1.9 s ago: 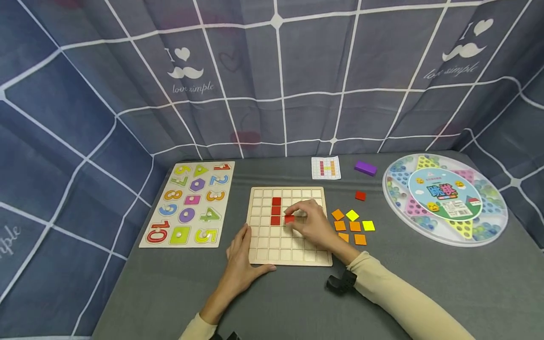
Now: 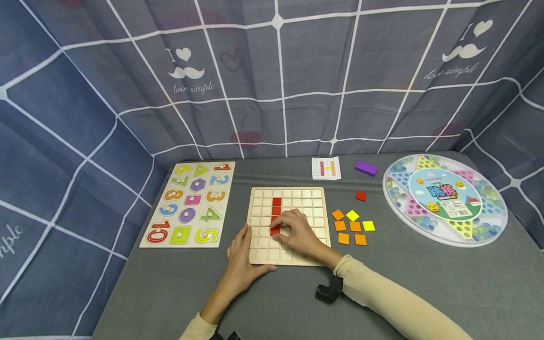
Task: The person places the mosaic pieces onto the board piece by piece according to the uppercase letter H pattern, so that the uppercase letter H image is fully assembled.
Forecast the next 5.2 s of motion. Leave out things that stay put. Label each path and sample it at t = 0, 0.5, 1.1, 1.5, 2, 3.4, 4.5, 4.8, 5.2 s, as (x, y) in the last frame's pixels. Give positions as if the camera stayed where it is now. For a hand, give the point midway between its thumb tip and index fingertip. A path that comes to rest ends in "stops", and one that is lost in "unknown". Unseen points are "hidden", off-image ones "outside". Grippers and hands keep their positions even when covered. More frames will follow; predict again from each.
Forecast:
right hand: (269, 235) (269, 235) (271, 235) (297, 219) (342, 200) (352, 198) stops

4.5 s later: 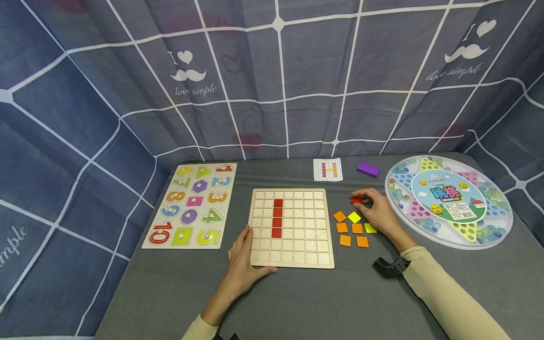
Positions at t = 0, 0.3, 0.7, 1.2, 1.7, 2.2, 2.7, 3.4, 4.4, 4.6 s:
red square tile: (356, 200) (356, 200) (356, 200) (353, 200) (324, 210) (279, 241) stops
right hand: (353, 200) (353, 200) (353, 200) (350, 200) (319, 212) (273, 244) stops

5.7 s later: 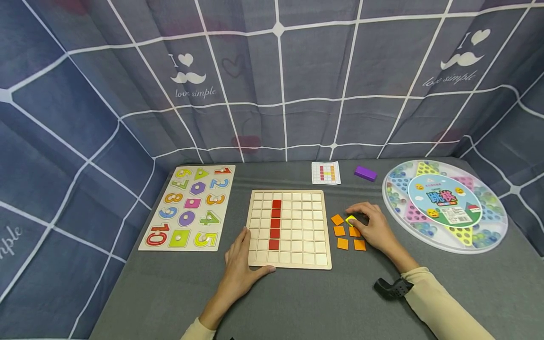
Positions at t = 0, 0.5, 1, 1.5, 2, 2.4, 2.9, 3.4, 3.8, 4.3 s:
yellow square tile: (350, 219) (351, 218) (351, 218) (352, 219) (350, 218) (350, 217) (350, 217) (350, 216) (342, 215) (309, 218)
right hand: (348, 217) (347, 217) (347, 217) (347, 220) (348, 219) (350, 219) (350, 219) (350, 216) (343, 213) (308, 216)

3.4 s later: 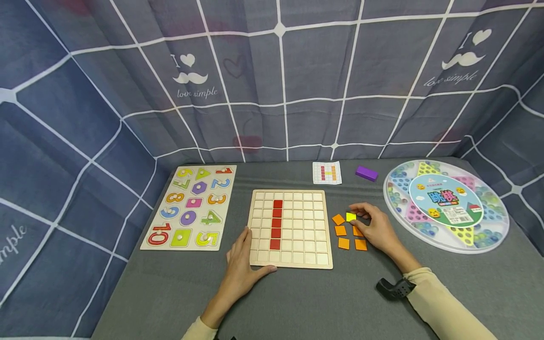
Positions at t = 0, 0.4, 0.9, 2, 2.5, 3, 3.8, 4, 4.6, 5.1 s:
yellow square tile: (351, 216) (343, 214) (311, 218) (287, 222) stops
right hand: (351, 216) (344, 213) (309, 216) (282, 222) (283, 222) (283, 224) (338, 224) (351, 226) (362, 232) (362, 232)

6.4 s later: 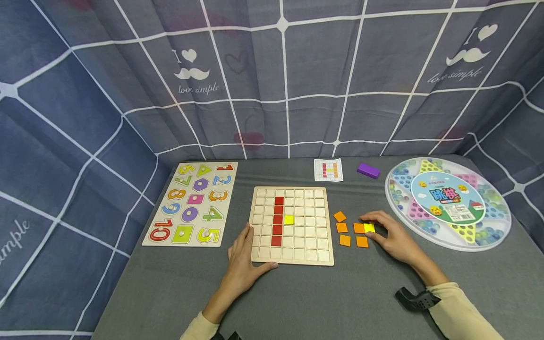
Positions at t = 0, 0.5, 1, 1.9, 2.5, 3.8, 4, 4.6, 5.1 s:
yellow square tile: (369, 228) (363, 224) (314, 217) (299, 219) stops
right hand: (364, 228) (358, 224) (308, 219) (292, 222) (291, 222) (325, 212) (338, 212) (339, 216) (339, 217)

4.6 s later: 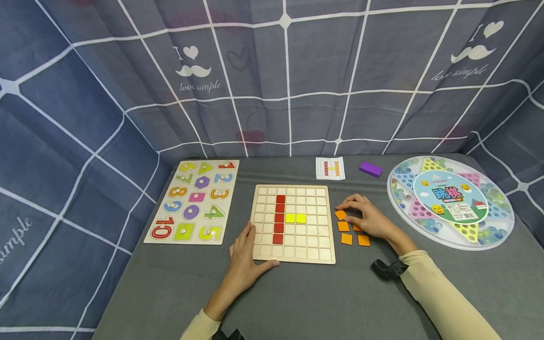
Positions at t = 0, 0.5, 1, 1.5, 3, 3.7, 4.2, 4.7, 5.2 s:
orange square tile: (341, 214) (341, 214) (342, 215) (342, 214) (328, 205) (310, 198) stops
right hand: (340, 215) (341, 216) (341, 216) (341, 216) (327, 208) (310, 200) stops

